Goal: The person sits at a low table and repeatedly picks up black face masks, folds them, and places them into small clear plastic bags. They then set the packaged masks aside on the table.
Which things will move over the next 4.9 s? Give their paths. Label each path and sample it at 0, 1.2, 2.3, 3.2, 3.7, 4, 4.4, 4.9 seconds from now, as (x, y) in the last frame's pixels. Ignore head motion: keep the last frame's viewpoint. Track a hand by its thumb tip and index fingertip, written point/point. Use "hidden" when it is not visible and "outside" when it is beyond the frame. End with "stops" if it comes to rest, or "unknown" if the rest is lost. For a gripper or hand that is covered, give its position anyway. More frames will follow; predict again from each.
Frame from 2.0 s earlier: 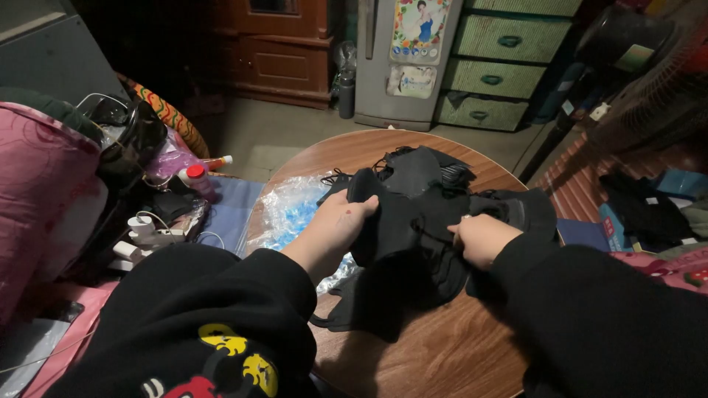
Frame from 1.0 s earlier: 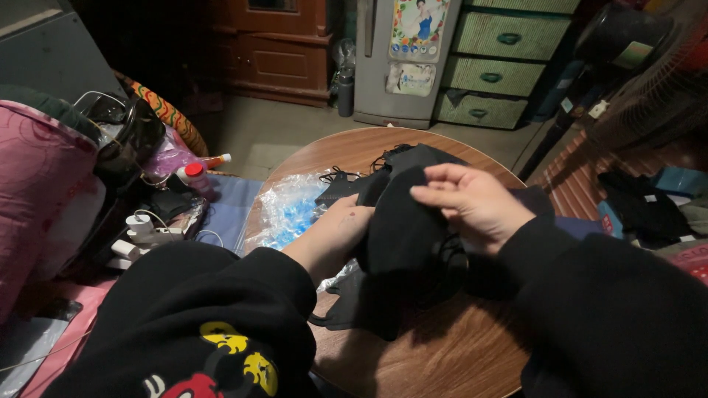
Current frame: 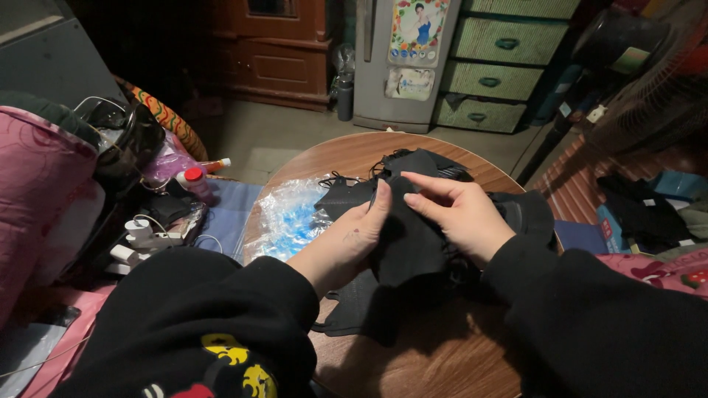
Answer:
stack of black face masks: (396, 230) (396, 214) (381, 206) (352, 216) (395, 229) (411, 231) (418, 238) (419, 234)
black face mask: (407, 230) (403, 214) (385, 206) (358, 216) hidden hidden hidden hidden
black face mask: hidden hidden (420, 251) (435, 189) (420, 234) stops
left hand: (402, 169)/(409, 203) (387, 166)/(395, 185) (355, 160)/(355, 177) (331, 177)/(330, 191) (421, 188)/(414, 211) (416, 175)/(419, 215) (443, 197)/(428, 216) (427, 197)/(419, 215)
right hand: (405, 198)/(407, 174) (433, 172)/(438, 187) (426, 253)/(440, 214) (453, 172)/(461, 167) (417, 195)/(423, 183) (415, 195)/(424, 187) (412, 194)/(422, 190) (411, 189)/(413, 187)

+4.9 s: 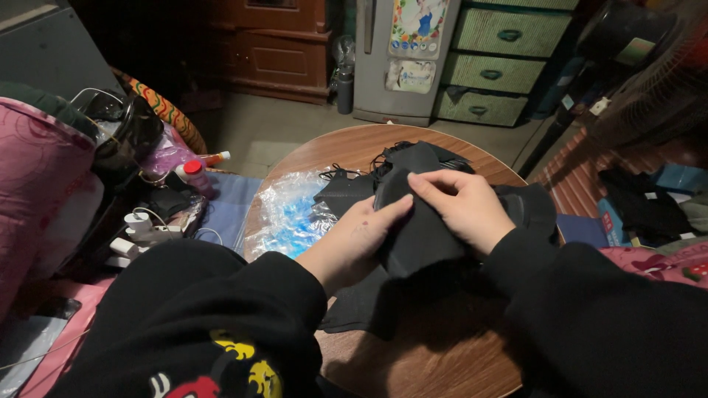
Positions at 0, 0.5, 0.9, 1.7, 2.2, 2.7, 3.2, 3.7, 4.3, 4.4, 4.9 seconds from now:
stack of black face masks: (418, 227) (413, 222) (408, 213) (412, 226) (414, 215) (411, 237) (422, 220) (435, 238) (454, 253) (451, 251) (414, 220)
black face mask: (423, 229) (415, 224) (412, 213) hidden hidden hidden hidden hidden hidden hidden hidden
small clear plastic bag: hidden hidden hidden hidden (305, 223) (311, 229) (370, 238) (375, 215) (389, 217) (389, 219) (376, 195)
left hand: (426, 188)/(419, 208) (412, 189)/(403, 217) (398, 183)/(395, 199) (409, 201)/(397, 204) (341, 253)/(330, 254) (338, 249)/(336, 248) (402, 232)/(403, 208) (351, 192)/(336, 212) (352, 170)/(359, 186) (352, 174)/(359, 187) (370, 168)/(370, 194)
right hand: (410, 181)/(413, 179) (408, 192)/(411, 182) (405, 201)/(409, 184) (418, 199)/(413, 198) (423, 194)/(429, 201) (402, 211)/(408, 216) (420, 186)/(405, 204) (430, 197)/(422, 197) (438, 222)/(425, 217) (436, 220)/(428, 215) (416, 194)/(407, 183)

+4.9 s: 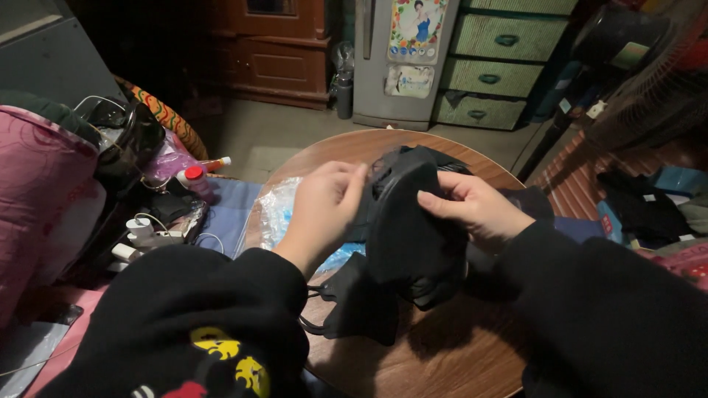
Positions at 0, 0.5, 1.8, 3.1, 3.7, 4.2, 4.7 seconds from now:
stack of black face masks: (412, 223) (411, 241) (424, 234) (433, 266) (429, 253) (410, 238) (405, 232)
small clear plastic bag: (374, 199) (382, 214) (369, 195) (381, 213) (408, 210) (421, 238) (411, 225)
left hand: (368, 172)/(368, 198) (383, 196)/(388, 206) (398, 192)/(411, 190) (440, 220)/(453, 212) (467, 240)/(463, 227) (381, 202)/(378, 219) (395, 195)/(383, 203)
right hand: (413, 197)/(405, 186) (403, 226)/(409, 220) (410, 191)/(398, 211) (418, 205)/(418, 207) (408, 210)/(406, 205) (397, 222)/(403, 221) (427, 199)/(427, 200)

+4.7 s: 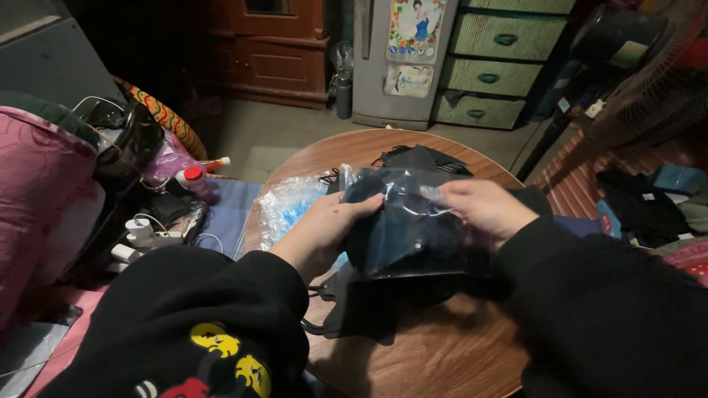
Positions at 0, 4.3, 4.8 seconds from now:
left hand: (394, 193)/(382, 201) (325, 202)/(334, 207) (326, 205)/(335, 211)

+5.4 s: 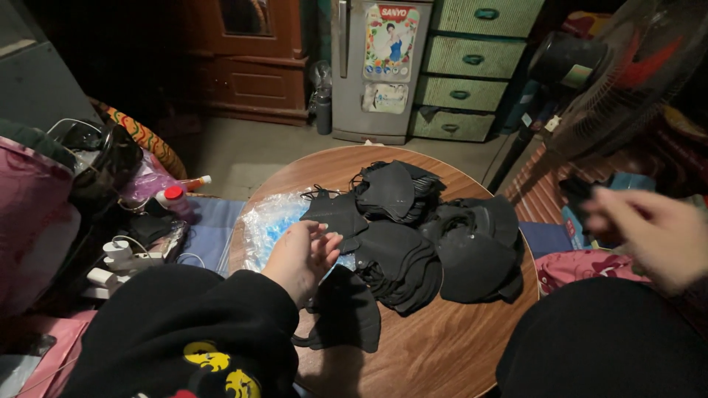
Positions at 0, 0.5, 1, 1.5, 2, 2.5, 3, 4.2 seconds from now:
black face mask: (393, 249) (393, 249) (393, 249) (383, 247) (424, 195) (391, 251) (377, 230) (352, 227)
left hand: (315, 231)/(321, 230) (325, 233)/(326, 236) (332, 235)/(337, 240) (337, 237)/(342, 243) (332, 236)/(341, 241) (383, 195)/(398, 228) (358, 215)/(368, 227) (338, 216)/(342, 235)
right hand: (598, 201)/(586, 214) (403, 243)/(416, 232) (405, 257)/(421, 237) (404, 256)/(411, 239) (441, 181)/(450, 175) (385, 223)/(382, 203) (413, 203)/(413, 204) (370, 349)/(345, 325)

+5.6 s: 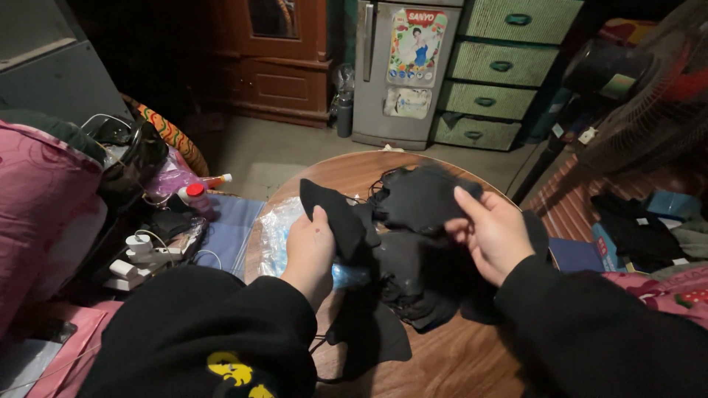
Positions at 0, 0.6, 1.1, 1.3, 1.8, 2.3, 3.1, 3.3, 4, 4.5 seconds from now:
black face mask: (335, 219) (371, 217) (347, 225) (374, 237) (402, 264) (404, 265) (408, 270) (409, 270) (408, 269) (413, 262)
black face mask: (426, 199) (390, 225) (404, 243) (407, 244) (414, 262) (417, 263) (417, 269) (417, 270) (419, 269) (422, 261)
left hand: (318, 206)/(330, 218) (357, 209)/(372, 221) (339, 210)/(343, 219) (373, 221)/(370, 229) (400, 220)/(406, 237) (406, 222)/(409, 241) (415, 244)/(415, 252) stops
right hand: (454, 191)/(455, 199) (391, 239)/(393, 240) (405, 237)/(402, 217) (411, 226)/(411, 236) (411, 220)/(410, 237) (411, 220)/(414, 230) (412, 220)/(420, 232) (411, 223)/(420, 227) (412, 236)/(420, 229) (414, 227)/(418, 211)

